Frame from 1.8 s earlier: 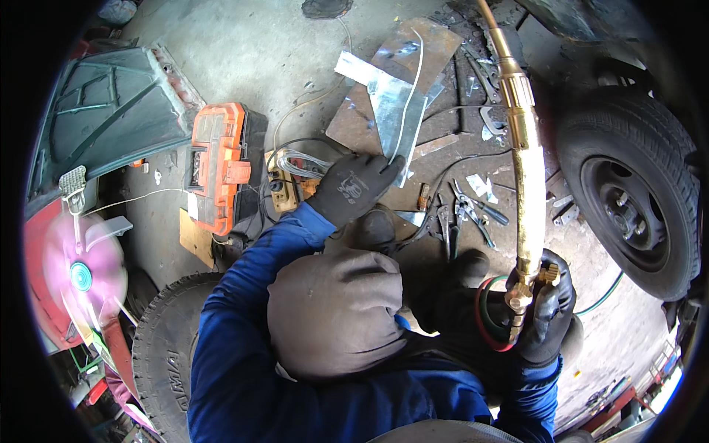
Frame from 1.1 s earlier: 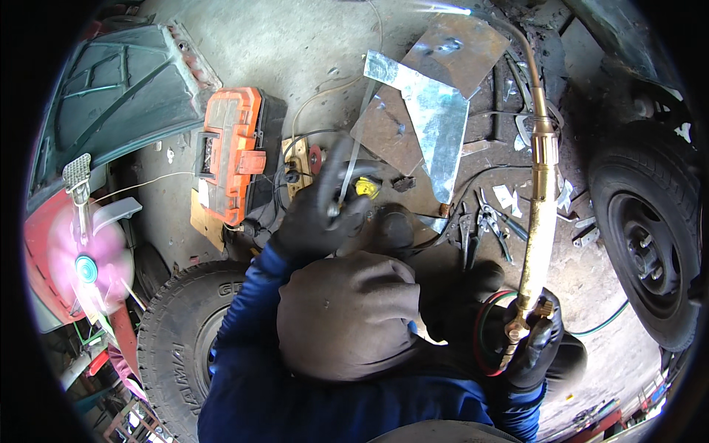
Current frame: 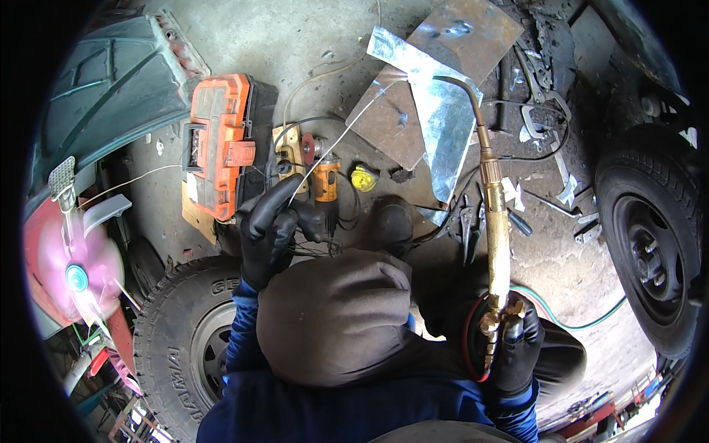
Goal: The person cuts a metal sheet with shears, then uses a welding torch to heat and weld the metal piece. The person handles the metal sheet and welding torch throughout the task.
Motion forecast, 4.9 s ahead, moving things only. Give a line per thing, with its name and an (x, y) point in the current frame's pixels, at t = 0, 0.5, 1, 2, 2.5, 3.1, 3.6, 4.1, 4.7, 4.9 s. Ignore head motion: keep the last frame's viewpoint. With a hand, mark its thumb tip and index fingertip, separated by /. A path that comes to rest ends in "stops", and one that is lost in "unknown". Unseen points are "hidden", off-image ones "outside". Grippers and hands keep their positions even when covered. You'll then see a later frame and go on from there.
brass welding torch: (495, 210) (485, 208) (483, 205) (484, 209) (483, 208) (483, 209) (483, 209) (484, 206) (616, 199) (611, 206)
coiled filler wire: (307, 177) (311, 177) (311, 175) (313, 173) (314, 172) (314, 172) (315, 172) (312, 173) (457, 193) (461, 169)
left hand: (290, 217)/(297, 177) (294, 215)/(302, 176) (293, 211)/(303, 177) (292, 213)/(302, 174) (293, 210)/(303, 173) (293, 215)/(304, 174) (292, 213)/(304, 175) (296, 214)/(300, 175) (425, 218)/(457, 196) (428, 198)/(461, 176)
right hand: (519, 319)/(502, 300) (512, 317)/(495, 298) (512, 316)/(495, 295) (509, 315)/(496, 294) (508, 313)/(497, 292) (507, 313)/(496, 293) (507, 315)/(497, 293) (510, 316)/(498, 296) (596, 343)/(580, 301) (590, 348)/(576, 306)

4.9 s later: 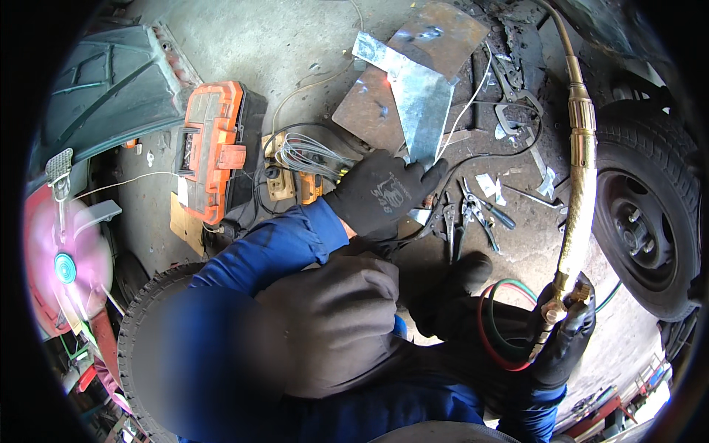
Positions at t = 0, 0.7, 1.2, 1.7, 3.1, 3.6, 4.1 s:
brass welding torch: (583, 168) (560, 167) (560, 165) (561, 166) (610, 204) (604, 185) (554, 170)
coiled filler wire: (439, 157) (335, 147) (371, 149) (350, 134) (426, 181) hidden hidden
shiny tapered metal sheet: (419, 100) (401, 97) (411, 98) (422, 141) (453, 204) (380, 102) (384, 94)
left hand: (410, 186)/(440, 164) (333, 181)/(351, 156) (373, 192)/(383, 154) (360, 170)/(367, 140) (418, 212)/(423, 199) (333, 119)/(331, 112) (346, 104)/(330, 102)
right hand: (590, 305)/(567, 273) (578, 291)/(553, 265) (574, 283)/(550, 266) (580, 285)/(552, 263) (592, 338)/(572, 297) (589, 330)/(566, 289) (573, 297)/(546, 271)

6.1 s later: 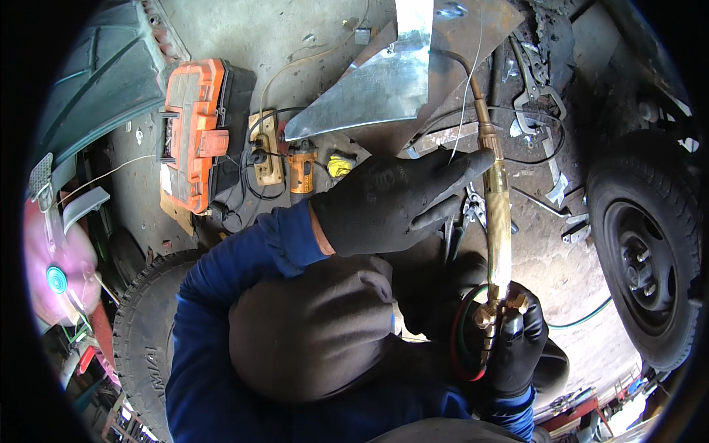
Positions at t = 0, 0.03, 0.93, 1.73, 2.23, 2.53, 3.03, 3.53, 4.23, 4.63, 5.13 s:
brass welding torch: (495, 190) (495, 190) (501, 185) (527, 179) (527, 176) (527, 174) (506, 189) (527, 188) (516, 187) (507, 187) (505, 188)
coiled filler wire: (454, 150) (455, 150) (459, 145) (562, 286) (559, 284) (524, 186) (447, 128) (265, 157) (251, 160) (288, 154) (321, 148)
left hand: (451, 207)/(481, 171) (450, 207)/(489, 168) (451, 216)/(488, 167) (493, 339)/(523, 317) (495, 342)/(521, 317) (492, 296)/(553, 229) (423, 195)/(469, 132) (279, 202)/(285, 78) (260, 177)/(256, 111) (276, 210)/(291, 121) (326, 181)/(338, 114)
right hand: (518, 314)/(501, 290) (518, 314)/(501, 290) (525, 309)/(504, 288) (550, 327)/(520, 292) (551, 320)/(519, 287) (539, 319)/(518, 291) (524, 318)/(507, 292) (539, 316)/(518, 289) (533, 311)/(514, 283) (528, 307)/(511, 282) (523, 307)/(508, 285)

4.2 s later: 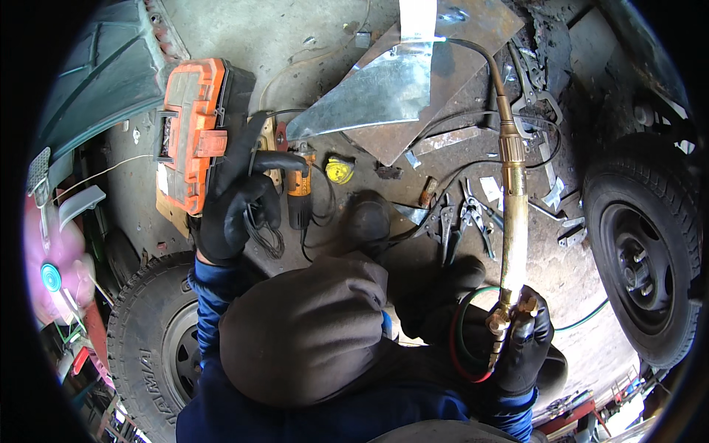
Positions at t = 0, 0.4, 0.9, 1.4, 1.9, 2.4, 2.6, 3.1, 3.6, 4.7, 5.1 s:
brass welding torch: (515, 194) (506, 193) (504, 194) (506, 194) (505, 194) (505, 194) (505, 194) (507, 194) (498, 183) (544, 186) (534, 191)
coiled filler wire: (251, 164) (291, 158) (324, 153) (325, 152) (324, 153) (324, 154) (321, 155) (324, 157) (322, 157) (205, 213) (201, 192)
left hand: (261, 181)/(258, 114) (280, 214)/(293, 125) (330, 186)/(340, 119) (332, 186)/(339, 118) (326, 188)/(336, 121) (328, 185)/(338, 119) (327, 189)/(336, 118) (331, 192)/(339, 121) (327, 191)/(341, 120) (301, 161)/(284, 109) (294, 142)/(290, 99)
right hand: (534, 315)/(513, 289) (528, 311)/(510, 287) (523, 311)/(507, 291) (525, 313)/(507, 292) (523, 313)/(507, 292) (524, 314)/(507, 293) (526, 315)/(508, 293) (527, 312)/(513, 290) (519, 304)/(504, 285) (548, 330)/(530, 293) (543, 329)/(524, 294)

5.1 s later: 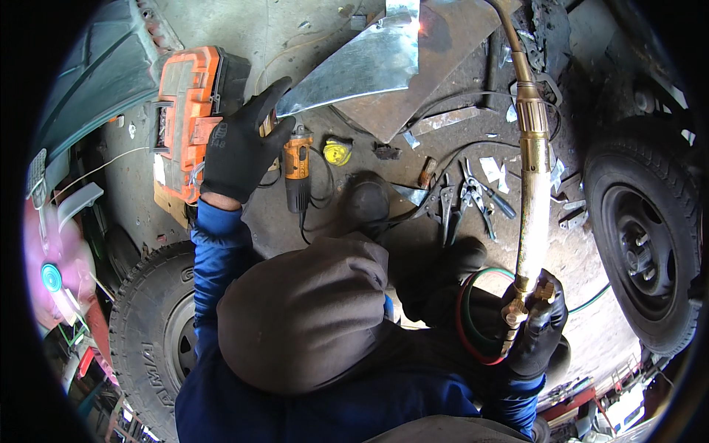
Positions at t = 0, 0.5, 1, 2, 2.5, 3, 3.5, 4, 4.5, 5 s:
brass welding torch: (535, 168) (518, 166) (508, 161) (501, 161) (501, 162) (511, 164) (504, 162) stops
coiled filler wire: (197, 177) (406, 106) (455, 96) stops
left hand: (290, 123)/(285, 80) (386, 168)/(439, 114) (433, 166)/(488, 113) (418, 167)/(466, 110) (417, 167)/(465, 113) (426, 166)/(479, 112) (432, 164)/(483, 112) (426, 167)/(478, 115) stops
right hand: (548, 309)/(528, 274) (536, 296)/(516, 271) (534, 283)/(515, 258) (528, 282)/(512, 260) (527, 281)/(513, 258) (544, 282)/(516, 264) (536, 277)/(510, 261) stops

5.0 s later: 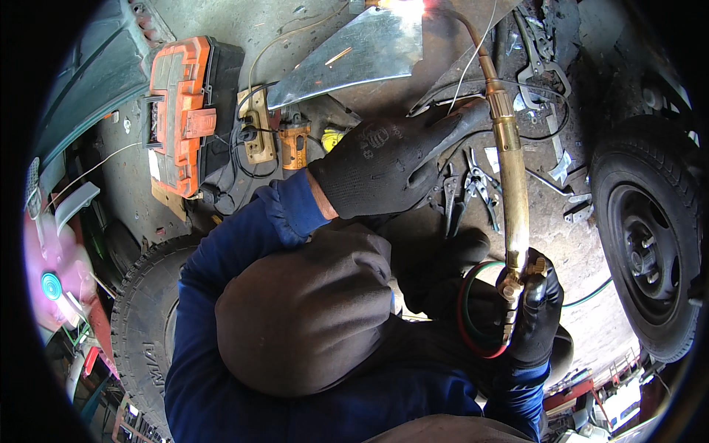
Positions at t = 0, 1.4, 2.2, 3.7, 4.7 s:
left hand: (434, 157)/(483, 104) (433, 159)/(480, 108) (430, 158)/(489, 106) (429, 159)/(476, 106) (418, 155)/(466, 109)

